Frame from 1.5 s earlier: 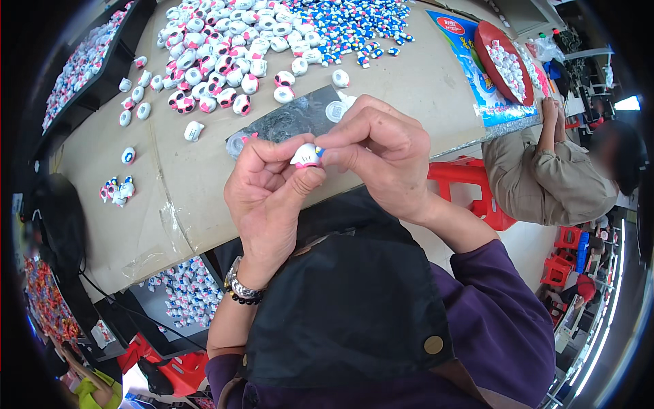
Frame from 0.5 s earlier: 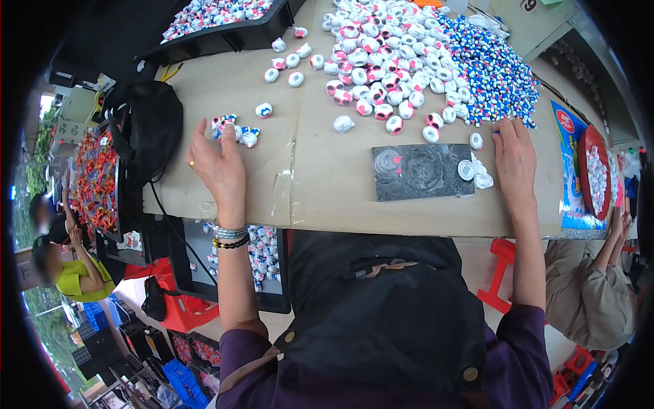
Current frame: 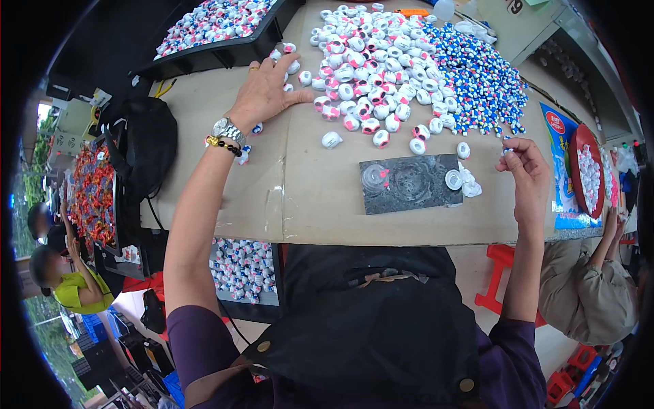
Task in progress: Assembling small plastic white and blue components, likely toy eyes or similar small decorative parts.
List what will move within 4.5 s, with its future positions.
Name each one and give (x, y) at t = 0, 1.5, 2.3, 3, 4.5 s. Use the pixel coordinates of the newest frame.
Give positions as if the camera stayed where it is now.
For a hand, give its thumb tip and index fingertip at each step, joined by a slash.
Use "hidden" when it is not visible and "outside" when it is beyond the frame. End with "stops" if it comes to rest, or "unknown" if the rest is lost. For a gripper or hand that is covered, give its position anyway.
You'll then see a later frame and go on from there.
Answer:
white and pink toy head: hidden (386, 208) (422, 212) (428, 227) (273, 173)
small blue toy body: (507, 151) (452, 177) (460, 181) hidden (267, 165)
white and pink toy head: hidden (391, 235) (416, 238) (420, 245) (379, 206)
white and pink toy head: hidden (346, 269) (377, 266) (391, 272) (331, 270)
left hand: (309, 97)/(292, 59) (359, 188)/(402, 188) (402, 189)/(429, 202) (419, 199)/(416, 222) (345, 186)/(391, 192)
right hand: (509, 152)/(505, 142) (462, 176)/(460, 171) (465, 187)/(464, 181) (440, 227)/(442, 225) (474, 175)/(473, 168)

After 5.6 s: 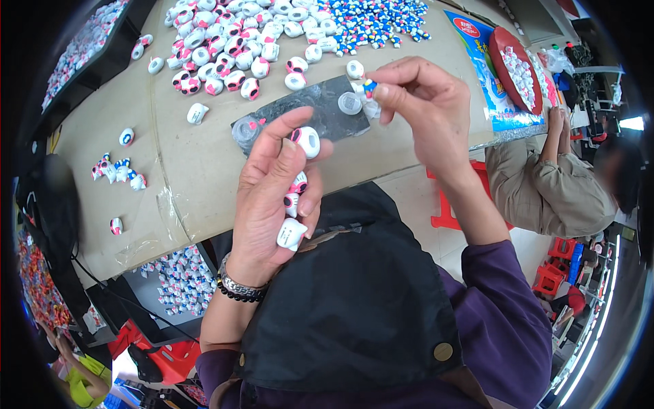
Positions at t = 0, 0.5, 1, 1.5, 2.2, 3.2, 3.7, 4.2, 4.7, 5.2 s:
white and pink toy head: (305, 142) (317, 135) (276, 171) (144, 184) (142, 179) stops
small blue toy body: (369, 88) (339, 128) (304, 162) (155, 174) (150, 170) stops
white and pink toy head: (297, 184) hidden hidden hidden (265, 173) (311, 136) (313, 156) (164, 168) (150, 154) (150, 154)
small blue toy body: hidden hidden hidden (390, 48) (354, 100) (349, 120) (326, 146) (168, 156) hidden hidden
white and pink toy head: hidden hidden hidden hidden (257, 225) hidden hidden hidden (132, 220) (251, 197)
small blue toy body: hidden hidden hidden hidden hidden hidden hidden (390, 39) (398, 49) (350, 102)
white and pink toy head: (291, 234) (313, 220) (277, 237) (265, 246) (247, 260) (309, 224) (240, 229) (187, 231) (150, 233) (255, 230)
left hand: (290, 138)/(312, 118) (321, 145)/(314, 115) (271, 177)/(264, 156) (151, 185)/(140, 176) (232, 167)/(274, 147) (313, 143)/(309, 119) (314, 160)/(306, 137) (168, 172)/(157, 159) (105, 190)/(109, 171) (252, 214)/(261, 182)
right hand: (374, 91)/(371, 80) (347, 128)/(343, 119) (324, 149)/(320, 138) (398, 44)/(400, 42) (363, 96)/(358, 90) (357, 114)/(348, 103) (330, 146)/(325, 142) (394, 43)/(388, 31) (400, 52)/(401, 51) (365, 98)/(358, 92)

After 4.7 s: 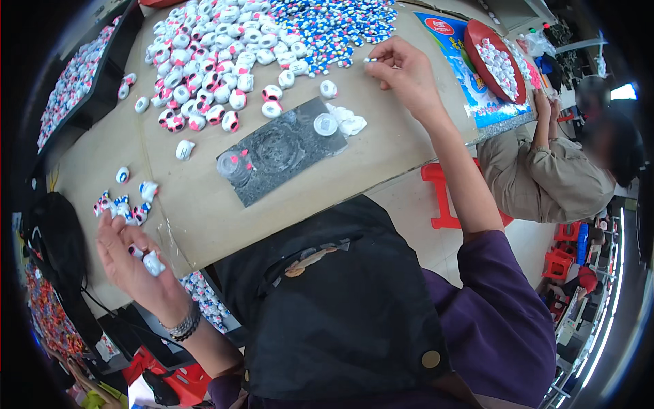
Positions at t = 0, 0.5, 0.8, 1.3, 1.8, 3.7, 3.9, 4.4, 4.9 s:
white and pink toy head: (136, 252) (240, 225) (261, 209) (270, 183) (283, 168) (302, 167) (284, 176) (115, 216) hidden
small blue toy body: (370, 61) (326, 122) (329, 116) (334, 106) (338, 106) (318, 161) (297, 169) (119, 204) hidden
white and pink toy head: (153, 263) (247, 255) (267, 239) (273, 223) (285, 212) (275, 194) (259, 205) (203, 217) (159, 227)
small blue toy body: hidden hidden hidden hidden hidden hidden hidden (339, 63) (366, 78)
left hand: (108, 226)/(110, 208) (242, 241)/(248, 210) (259, 214)/(273, 179) (263, 188)/(278, 168) (264, 159)/(299, 148) (309, 172)/(295, 149) (298, 183)/(278, 162) (118, 213)/(108, 212) (154, 234)/(149, 202)
right hand: (371, 63)/(373, 62) (340, 116)/(331, 112) (341, 120)/(333, 116) (346, 108)/(338, 100) (343, 107)/(342, 99) (325, 159)/(321, 152) (304, 167)/(303, 163) (346, 65)/(349, 58) (370, 80)/(369, 68)

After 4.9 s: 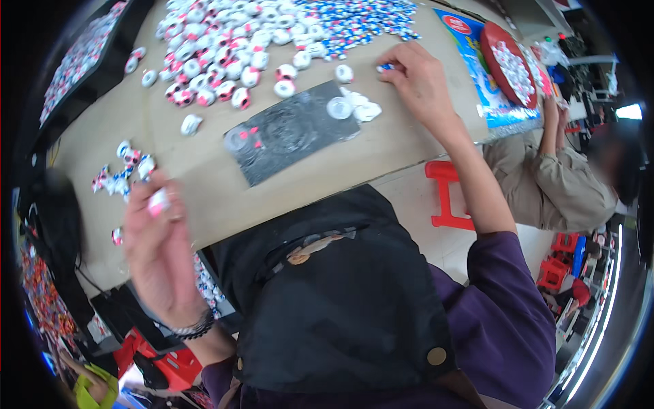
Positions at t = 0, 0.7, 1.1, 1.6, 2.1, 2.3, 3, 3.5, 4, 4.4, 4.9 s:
white and pink toy head: (158, 202) (238, 185) (248, 195) (276, 184) (313, 150) (319, 142) (314, 157) (210, 153) (164, 183) (187, 185) hidden
small blue toy body: (384, 67) (379, 78) (341, 107) (348, 103) (357, 98) (358, 106) (330, 159) (205, 160) (162, 192) (195, 189) (151, 152)
translucent glue bottle: hidden hidden hidden hidden hidden hidden hidden outside outside outside (382, 71)
left hand: (152, 209)/(150, 176) (205, 185)/(237, 161) (234, 201)/(245, 169) (272, 192)/(286, 158) (306, 152)/(319, 130) (311, 142)/(329, 128) (326, 164)/(321, 145) (205, 167)/(222, 130) (157, 185)/(169, 170) (205, 193)/(178, 161) (152, 153)/(150, 137)
right hand: (388, 69)/(388, 57) (388, 81)/(374, 71) (360, 102)/(355, 98) (362, 101)/(353, 97) (362, 97)/(355, 89) (363, 105)/(357, 96) (336, 155)/(336, 148) outside outside outside (386, 89)/(378, 57)

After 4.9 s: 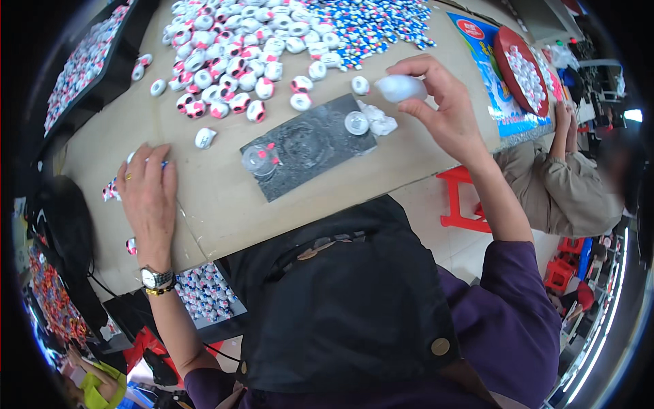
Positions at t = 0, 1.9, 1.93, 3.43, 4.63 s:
translucent glue bottle: (401, 88) outside outside hidden hidden
handful of white and pink toy heads: hidden hidden hidden (199, 152) (235, 246)
small blue toy body: hidden hidden hidden (381, 48) (389, 75)
left hand: (166, 165)/(163, 149) (178, 92)/(146, 65) (170, 88)/(143, 65) (213, 141)/(198, 131) (193, 205)/(226, 177)
right hand: (403, 103)/(396, 72) outside outside (383, 53)/(387, 42) (398, 80)/(388, 64)

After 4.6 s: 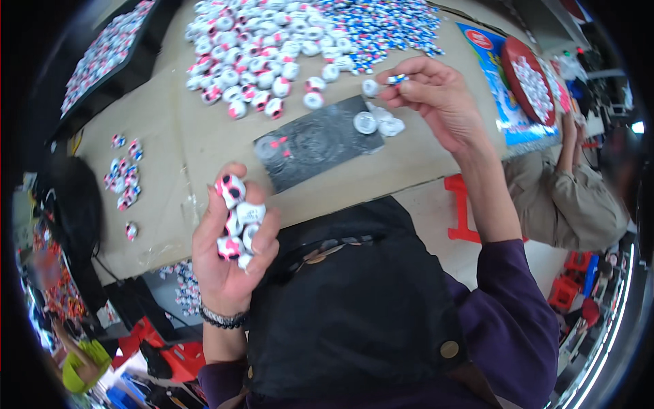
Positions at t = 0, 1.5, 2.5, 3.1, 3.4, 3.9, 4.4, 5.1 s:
handful of white and pink toy heads: (241, 231) (317, 212) (295, 202) (144, 187) (207, 228) (281, 233) (294, 234) (323, 215)
white and pink toy head: (231, 189) (319, 164) (312, 173) (159, 157) (155, 147) stops
small blue toy body: (396, 79) (373, 118) (329, 176) (157, 165) (153, 157) stops
white and pink toy head: hidden hidden hidden hidden (207, 181) (285, 196) (301, 182) (321, 162)
small blue toy body: hidden hidden hidden (357, 68) (392, 64) (376, 121) (366, 123) (345, 161)
left hand: (204, 189)/(238, 164) (295, 159)/(330, 147) (314, 181)/(309, 158) (156, 170)/(146, 157) (194, 195)/(195, 150) (258, 187)/(293, 176) (283, 179)/(308, 165) (307, 161)/(330, 146)
right hand: (405, 83)/(395, 69) (383, 120)/(378, 111) (333, 184)/(329, 165) (372, 68)/(372, 62) (394, 71)/(395, 65) (383, 121)/(383, 111) (374, 126)/(375, 118) (357, 158)/(354, 152)

